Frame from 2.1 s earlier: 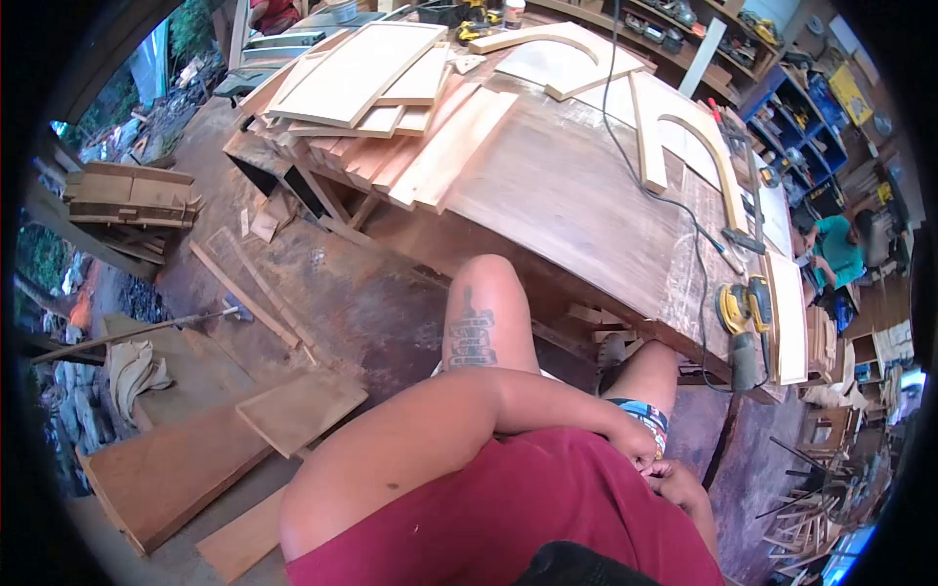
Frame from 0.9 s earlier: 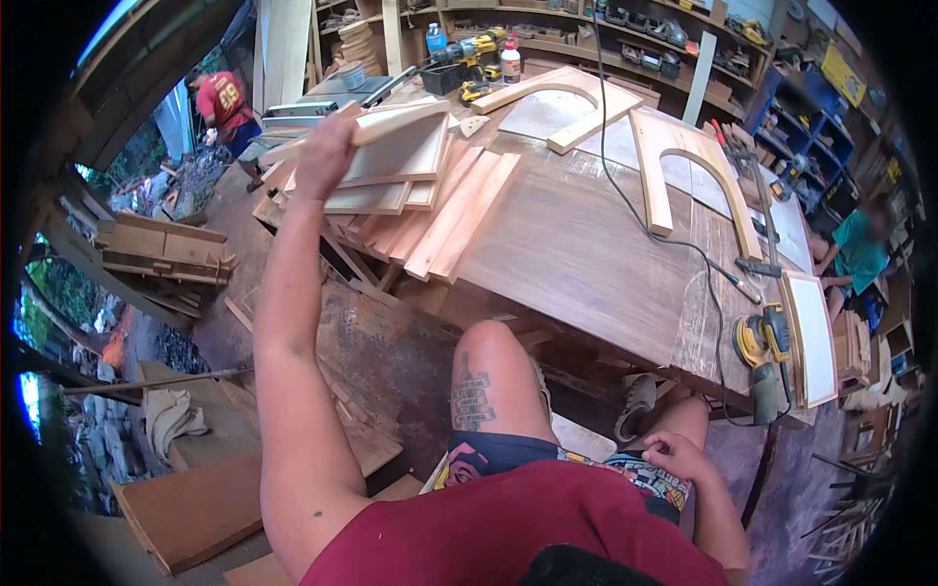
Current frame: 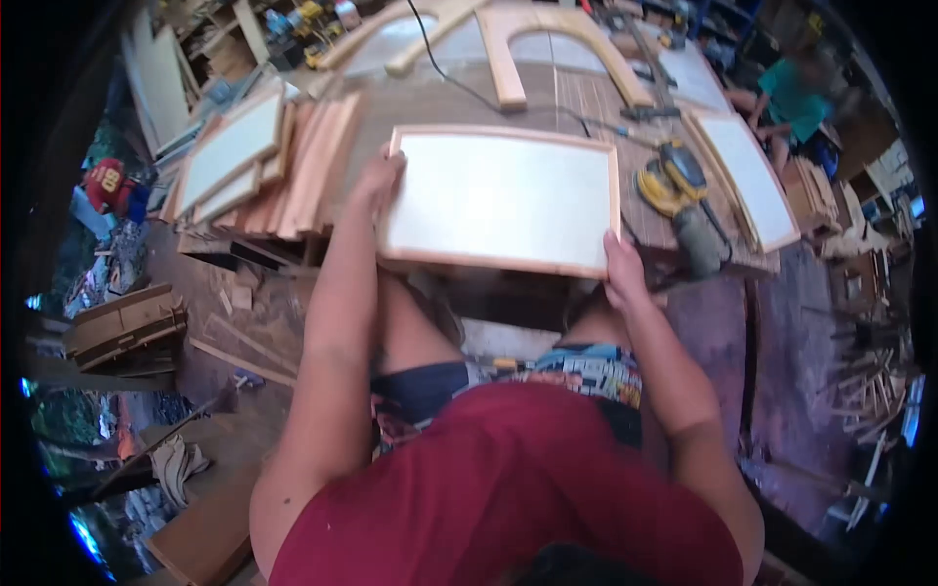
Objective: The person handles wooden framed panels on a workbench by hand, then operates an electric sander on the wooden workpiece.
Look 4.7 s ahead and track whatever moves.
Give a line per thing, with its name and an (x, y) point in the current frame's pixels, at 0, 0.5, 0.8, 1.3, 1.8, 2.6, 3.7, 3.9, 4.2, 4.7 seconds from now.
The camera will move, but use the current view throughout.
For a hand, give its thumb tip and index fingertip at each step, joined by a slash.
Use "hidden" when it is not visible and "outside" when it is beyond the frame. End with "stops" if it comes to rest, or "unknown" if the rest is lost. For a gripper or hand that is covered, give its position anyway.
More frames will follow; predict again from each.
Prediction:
wood-framed white panel: (501, 199) (483, 183) (475, 184) (481, 183) (489, 177) (483, 177) (476, 177) (476, 177) (470, 177) (421, 170)
left hand: (399, 155)/(405, 155) (387, 165)/(387, 164) (382, 168)/(382, 164) (388, 181)/(381, 171) (483, 224)/(490, 209) (504, 236)/(513, 234) (499, 233)/(498, 229) (499, 233)/(498, 227) (500, 238)/(499, 225) (475, 221)/(472, 207)
right hand: (607, 229)/(593, 229) (571, 216)/(563, 219) (564, 220)/(566, 226) (564, 216)/(568, 224) (560, 218)/(566, 221) (560, 217)/(566, 228) (561, 219)/(566, 220) (563, 220)/(569, 223) (557, 216)/(561, 223) (511, 154)/(525, 156)

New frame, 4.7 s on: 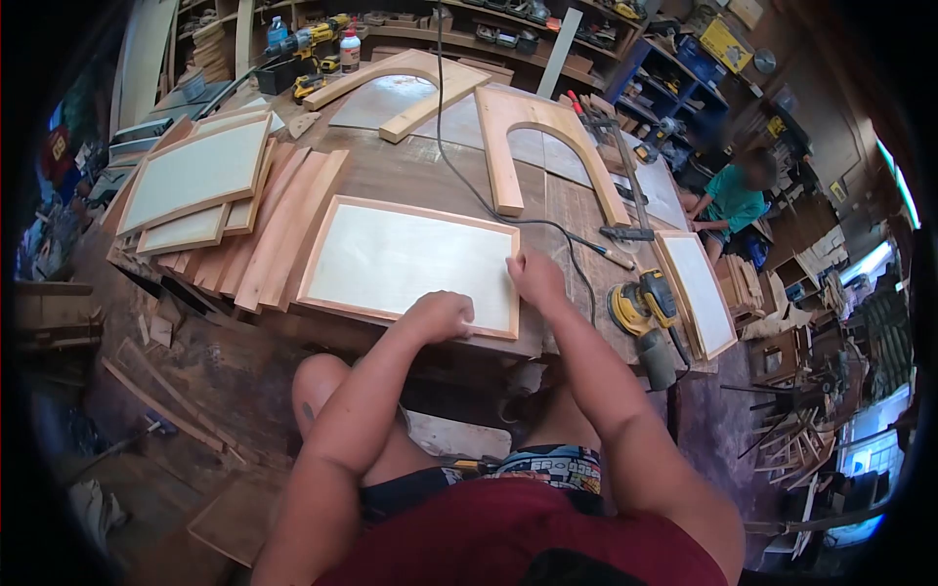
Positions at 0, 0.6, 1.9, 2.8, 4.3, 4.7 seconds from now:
left hand: (467, 333)/(464, 317) (473, 334)/(479, 313) (492, 338)/(484, 326) (502, 338)/(487, 324) (494, 334)/(490, 324) (494, 341)/(489, 324)
right hand: (507, 265)/(517, 268) (486, 200)/(491, 175) (637, 287)/(650, 261) (638, 282)/(649, 261) (637, 270)/(649, 265) (638, 271)/(649, 265)

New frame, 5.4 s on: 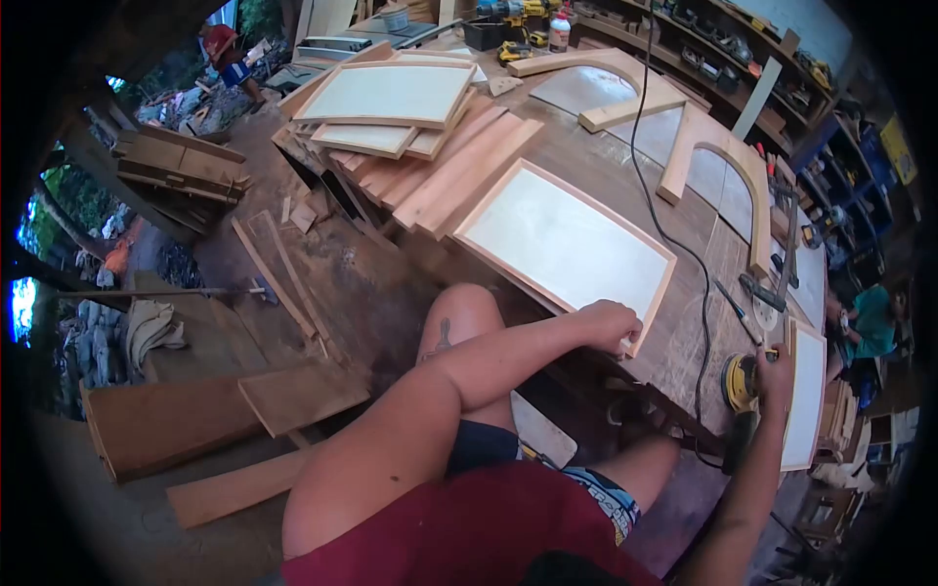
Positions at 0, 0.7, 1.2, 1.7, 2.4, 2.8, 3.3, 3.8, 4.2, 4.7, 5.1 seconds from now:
wood-framed white panel: (567, 252) (586, 261) stops
left hand: (619, 353)/(626, 337) (629, 365)/(628, 353) (623, 339)/(624, 327) (586, 285)/(583, 274) (475, 215)/(467, 223) (468, 213)/(469, 218) stops

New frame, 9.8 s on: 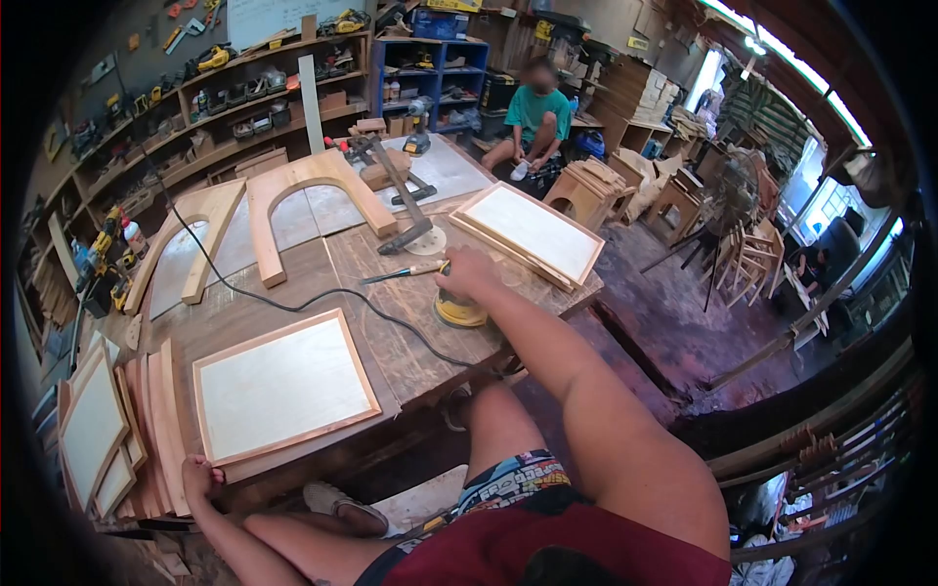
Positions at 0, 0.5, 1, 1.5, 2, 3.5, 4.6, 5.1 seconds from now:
left hand: (204, 455)/(203, 455) (206, 458)/(206, 457) (201, 453)/(205, 458) (203, 454)/(205, 456) (203, 455)/(206, 454) (205, 455)/(206, 448) (346, 405)/(332, 417) (371, 420)/(363, 401)

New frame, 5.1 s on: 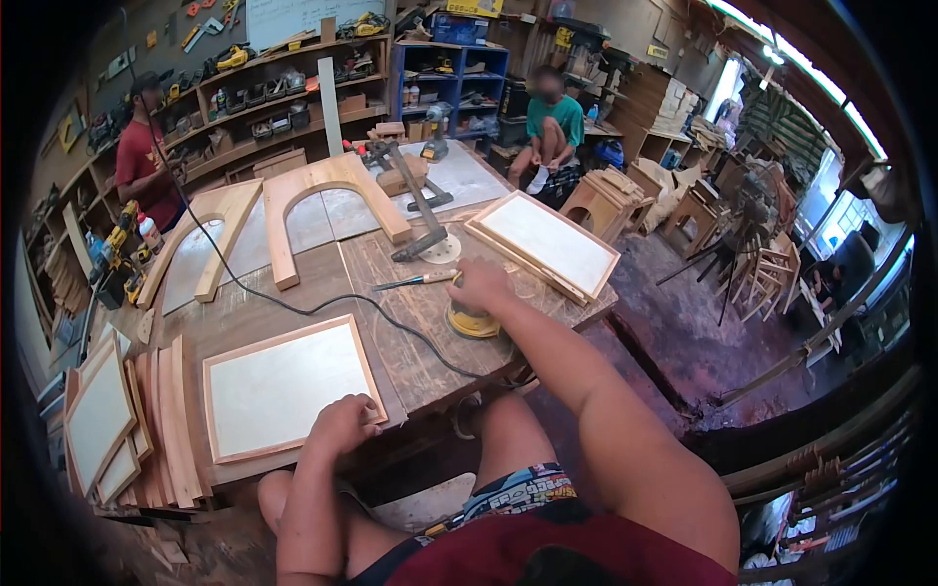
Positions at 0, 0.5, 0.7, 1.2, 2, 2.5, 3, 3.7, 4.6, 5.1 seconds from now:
left hand: (377, 427)/(370, 408) (376, 426)/(366, 416) (386, 421)/(374, 416) (390, 411)/(374, 411) (418, 544)/(471, 555) outside outside/(480, 571) (387, 431)/(383, 412) (382, 419)/(381, 412) (382, 419)/(380, 412)

